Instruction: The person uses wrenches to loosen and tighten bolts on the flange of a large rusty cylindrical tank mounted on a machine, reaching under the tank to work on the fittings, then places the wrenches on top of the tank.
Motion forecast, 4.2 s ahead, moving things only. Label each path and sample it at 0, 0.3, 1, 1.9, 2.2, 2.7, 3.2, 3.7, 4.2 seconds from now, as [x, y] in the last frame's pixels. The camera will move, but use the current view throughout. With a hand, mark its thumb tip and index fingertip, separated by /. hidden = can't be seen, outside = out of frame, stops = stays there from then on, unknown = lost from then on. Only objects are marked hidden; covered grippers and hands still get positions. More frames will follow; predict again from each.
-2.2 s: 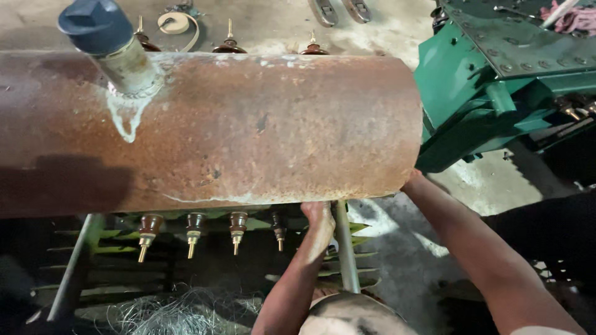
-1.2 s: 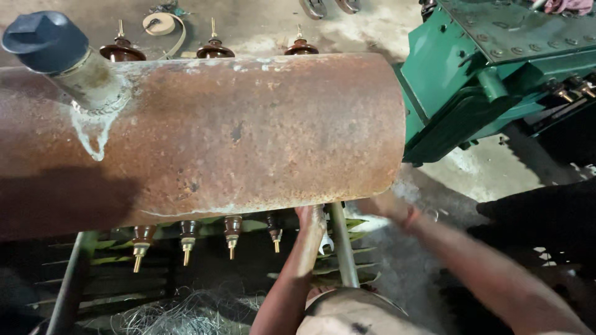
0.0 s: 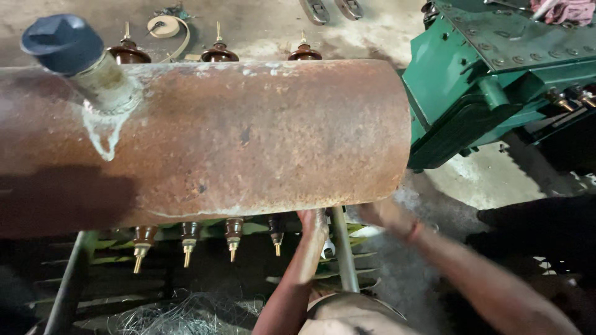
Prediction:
long silver ring wrench: hidden [408, 173] hidden [418, 163] [352, 207] [400, 205] [395, 197] [391, 189] hidden
left hand: [318, 186]/[306, 179] [321, 183]/[312, 179] [317, 183]/[310, 178] [318, 183]/[318, 183] [317, 182]/[317, 184] [317, 182]/[311, 179] [315, 192]/[304, 184] [321, 182]/[316, 188] [307, 185]/[308, 193]
right hand: [347, 192]/[337, 178] [347, 168]/[340, 157] [344, 201]/[341, 187] [357, 158]/[353, 147] [352, 198]/[350, 186] [358, 182]/[357, 171] [363, 162]/[354, 149] [388, 195]/[401, 192] [383, 208]/[396, 201]

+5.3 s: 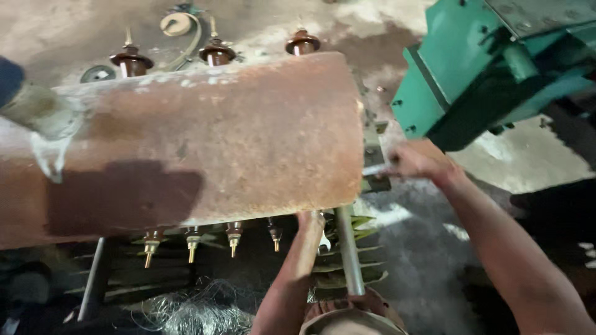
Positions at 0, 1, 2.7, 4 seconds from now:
long silver ring wrench: [382, 168] [381, 174] [483, 232] [369, 166]
short silver open-end wrench: [323, 235] [318, 234] hidden [343, 208]
right hand: [378, 179]/[398, 170] [376, 180]/[396, 171] [489, 234]/[485, 250] [364, 168]/[370, 169]

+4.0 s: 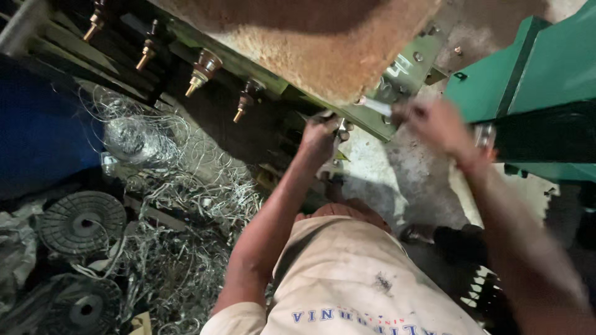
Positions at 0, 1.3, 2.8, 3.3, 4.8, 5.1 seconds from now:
long silver ring wrench: [399, 114] [392, 79] [406, 66] [407, 59] [368, 154] [345, 157]
left hand: [341, 119]/[346, 112] [344, 91]/[340, 109] [346, 77]/[344, 94] [345, 79]/[344, 90] [341, 95]/[343, 101] [358, 115]/[358, 95]
right hand: [393, 112]/[396, 119] [401, 81]/[410, 73] [420, 83]/[436, 73] [424, 73]/[442, 65] [364, 183]/[368, 191] [329, 177]/[329, 185]

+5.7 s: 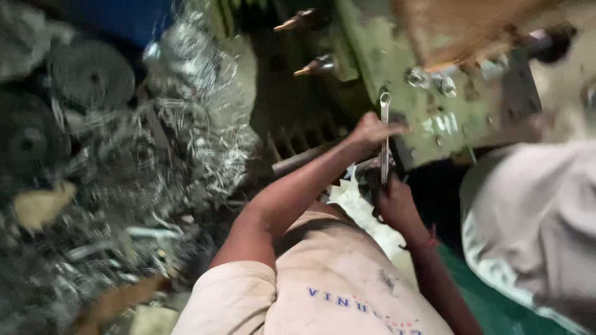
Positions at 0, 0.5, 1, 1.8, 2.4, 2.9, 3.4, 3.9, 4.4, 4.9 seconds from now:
left hand: [403, 126]/[390, 135] [416, 117]/[416, 114] [396, 142]/[399, 138] [395, 126]/[381, 110] [398, 123]/[386, 106] [399, 122]/[386, 106] [400, 123]/[389, 106] [402, 122]/[391, 105] [404, 122]/[392, 105] [399, 127]/[379, 108]
right hand: [382, 183]/[381, 177] [364, 6]/outside [367, 23]/[375, 22] [400, 124]/[389, 105] [398, 121]/[395, 110] [398, 121]/[396, 109] [400, 120]/[395, 114] [400, 121]/[381, 132] [400, 126]/[392, 115] [393, 122]/[396, 109]

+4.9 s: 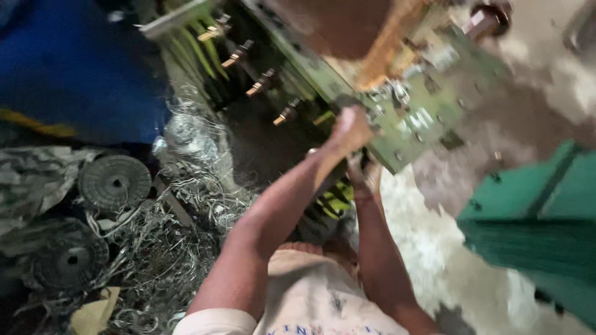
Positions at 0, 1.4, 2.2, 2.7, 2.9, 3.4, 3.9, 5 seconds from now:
long silver ring wrench: hidden [410, 203] [419, 178] [390, 183] [429, 165] [407, 171] [435, 132] [435, 128]
short silver open-end wrench: hidden [338, 181] [350, 174] [359, 186] [362, 184] hidden hidden hidden
left hand: [385, 135]/[361, 125] [351, 160]/[356, 156] [367, 153]/[370, 151] [365, 158]/[368, 149] [368, 148]/[372, 146] [381, 129]/[374, 140] [384, 126]/[373, 144] [379, 116]/[370, 133]
right hand: [375, 133]/[373, 121] [421, 209]/[407, 215] [421, 179]/[420, 193] [391, 188]/[382, 192] [426, 163]/[430, 169] [415, 175]/[418, 176] [429, 140]/[437, 121] [441, 143]/[466, 144]

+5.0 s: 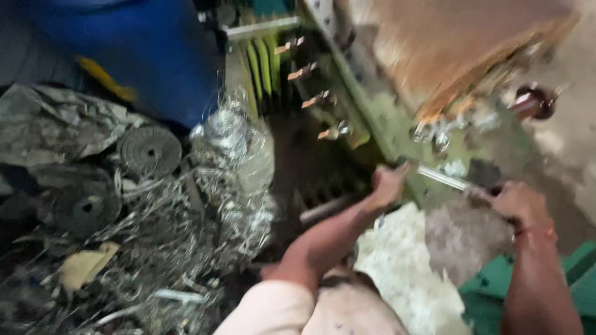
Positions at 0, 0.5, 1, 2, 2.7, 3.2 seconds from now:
long silver ring wrench: [464, 186] [468, 197] [458, 195] [469, 232] [432, 257] [483, 199]
left hand: [414, 160]/[400, 174] [405, 169]/[398, 180] [396, 173]/[381, 194] [371, 223]/[369, 218] [404, 221]/[409, 222] [417, 200]/[411, 214]
right hand: [466, 201]/[490, 210] [475, 210]/[495, 215] [454, 200]/[471, 198] [460, 226]/[464, 241] [437, 251]/[429, 253] [457, 199]/[456, 195]

